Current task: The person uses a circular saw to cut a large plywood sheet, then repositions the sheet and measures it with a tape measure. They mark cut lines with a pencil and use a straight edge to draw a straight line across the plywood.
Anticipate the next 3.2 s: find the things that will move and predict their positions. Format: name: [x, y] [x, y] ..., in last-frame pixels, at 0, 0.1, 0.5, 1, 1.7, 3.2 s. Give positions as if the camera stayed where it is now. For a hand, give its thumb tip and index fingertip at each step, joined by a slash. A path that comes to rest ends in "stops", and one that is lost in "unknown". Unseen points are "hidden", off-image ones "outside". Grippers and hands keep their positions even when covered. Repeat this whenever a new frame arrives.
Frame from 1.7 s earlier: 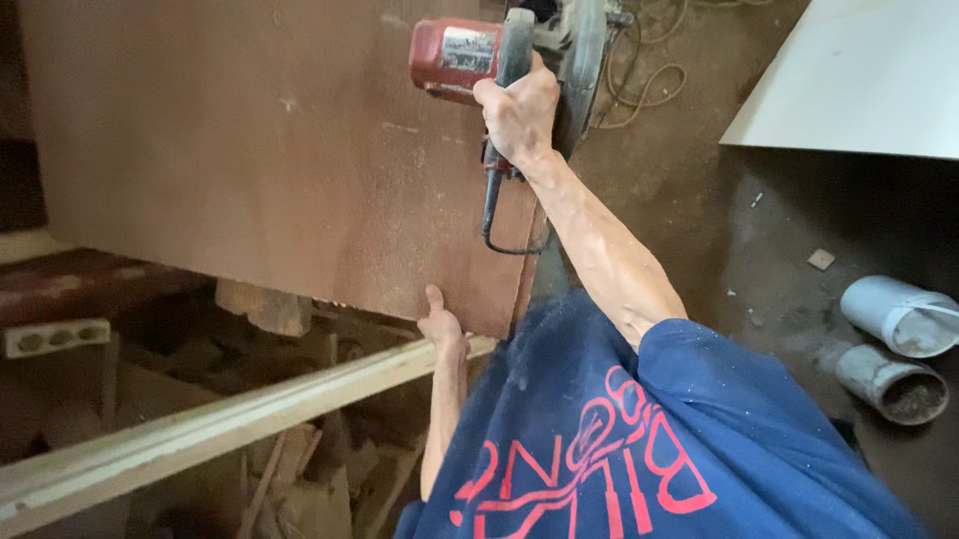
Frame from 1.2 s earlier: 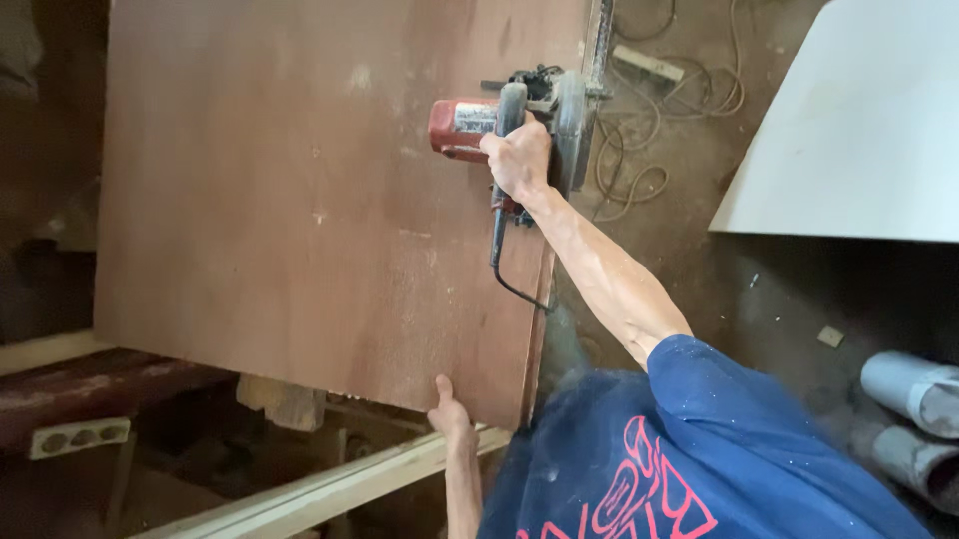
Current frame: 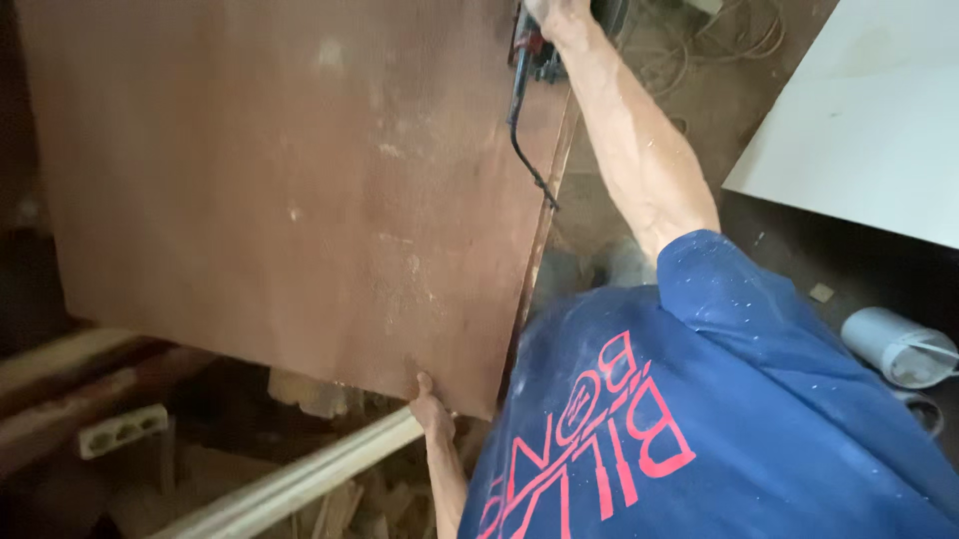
left hand: [421, 373]/[427, 376] [422, 374]/[427, 376] [491, 294]/[471, 283] [567, 214]/[527, 162] [547, 198]/[531, 148] [576, 84]/[546, 27]

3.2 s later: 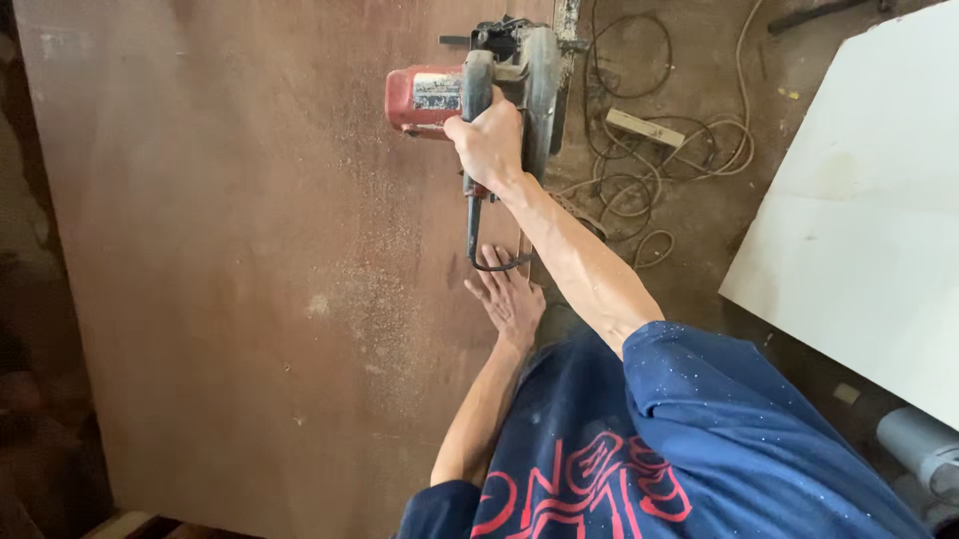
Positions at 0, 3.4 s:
red and grey circular saw: [479, 97] outside
left hand: [531, 285]/[496, 248] [535, 249]/[498, 201]
right hand: [455, 120]/[464, 107] outside

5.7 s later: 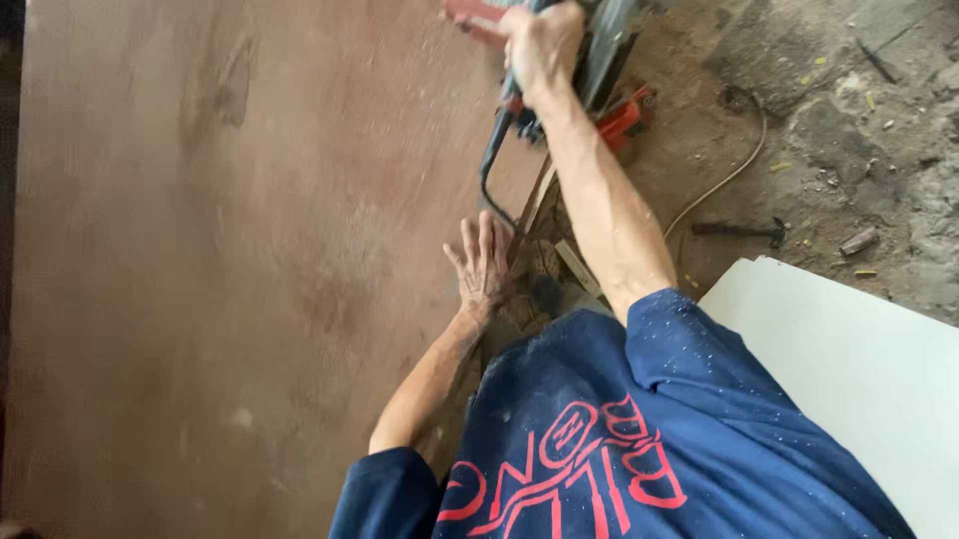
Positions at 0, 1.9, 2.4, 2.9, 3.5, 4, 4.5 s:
red and grey circular saw: [542, 37] outside outside outside outside outside outside
left hand: [498, 261]/[493, 228] [530, 196]/[529, 157] [527, 192]/[526, 160] [554, 128]/[550, 89] [559, 132]/[551, 74] [553, 126]/[551, 86] [549, 122]/[549, 79]
right hand: [515, 23]/[516, 42] outside unknown

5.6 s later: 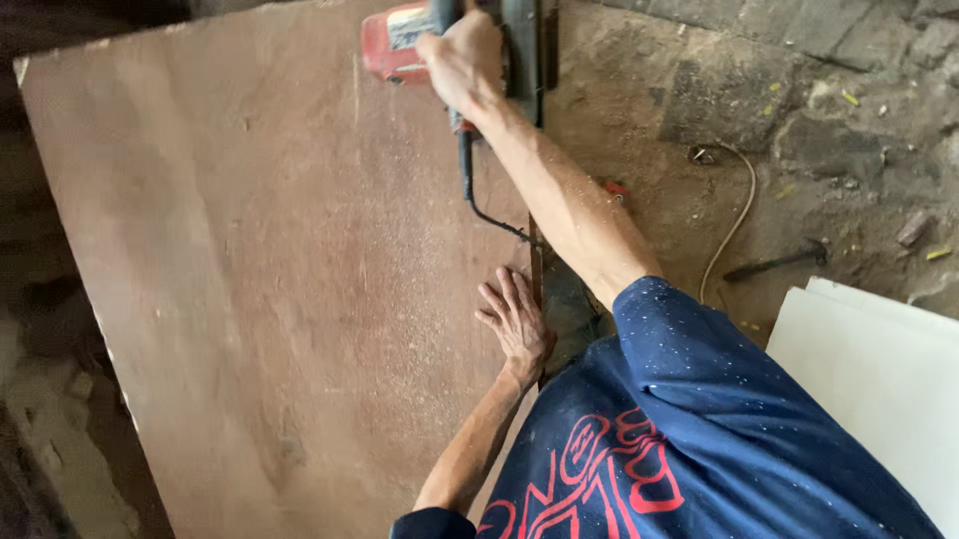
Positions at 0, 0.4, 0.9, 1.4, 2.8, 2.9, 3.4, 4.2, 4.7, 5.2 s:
red and grey circular saw: [457, 45] [458, 42] [454, 25] outside [750, 143] [749, 167] [726, 216] [742, 216] [741, 220] [744, 225]
T-shaped saw edge guide: [550, 37] [547, 34] [545, 14] outside [632, 92] [631, 114] [666, 139] [695, 123] [697, 122] [699, 103]
left hand: [541, 321]/[513, 274] [540, 277]/[504, 235] [527, 268]/[504, 232] [533, 277]/[506, 236] [635, 194]/[622, 195] [635, 195]/[618, 196] [651, 221]/[626, 222] [622, 214]/[631, 236] [634, 233]/[637, 270] [633, 257]/[642, 252]
right hand: [429, 41]/[436, 39] [420, 40]/[423, 32] [416, 21]/[421, 19] outside [779, 166]/[761, 143] [774, 196]/[752, 168] [742, 263]/[723, 227] [731, 277]/[717, 238] [732, 287]/[719, 245] [743, 292]/[728, 254]

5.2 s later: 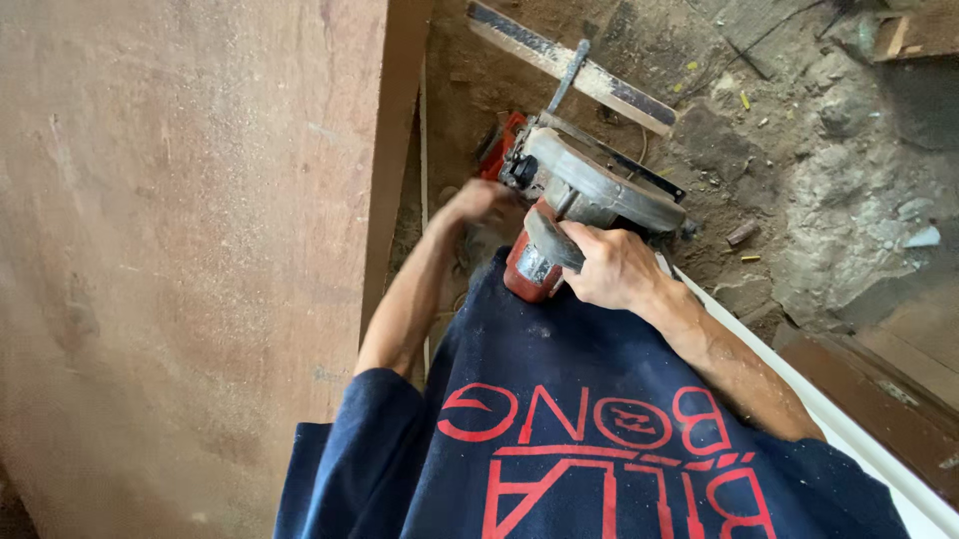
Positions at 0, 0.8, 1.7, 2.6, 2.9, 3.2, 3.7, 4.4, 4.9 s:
red and grey circular saw: [581, 207] [593, 152] [629, 12] [612, 49] stops
large brown plywood sheet: [180, 247] [180, 247] [180, 247] [180, 247] [180, 247] [232, 146] [289, 168] [527, 255] [616, 337]
T-shaped saw edge guide: [574, 67] outside [520, 56] outside outside outside outside hidden hidden
left hand: [506, 203]/[517, 200] outside [516, 87]/[518, 98] [516, 58]/[500, 61] [448, 40]/[453, 19] outside outside/[450, 2] [585, 155]/[573, 153] [672, 279]/[667, 274]
right hand: [562, 268]/[561, 229] [590, 232]/[569, 199] [615, 56]/[609, 37] [581, 61]/[591, 30] outside outside outside [595, 87]/[613, 75] [581, 123]/[580, 100]

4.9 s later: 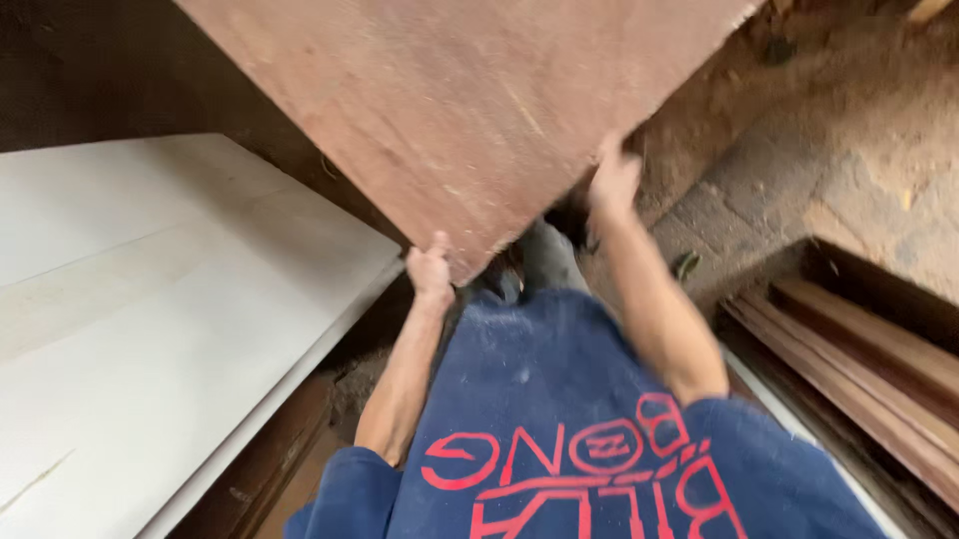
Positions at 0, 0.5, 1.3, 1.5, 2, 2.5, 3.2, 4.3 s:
large brown plywood sheet: [465, 105] [425, 120] [402, 142] [432, 99] [489, 101] [344, 62] [272, 31] outside
left hand: [440, 230]/[440, 230] [358, 274]/[356, 273] [363, 276]/[373, 275] [378, 265]/[386, 264] [363, 316]/[375, 302] [256, 167]/[265, 181] [351, 204]/[325, 232] [469, 3]/[495, 13]
right hand: [610, 129]/[612, 142] [643, 63]/[634, 84] unknown

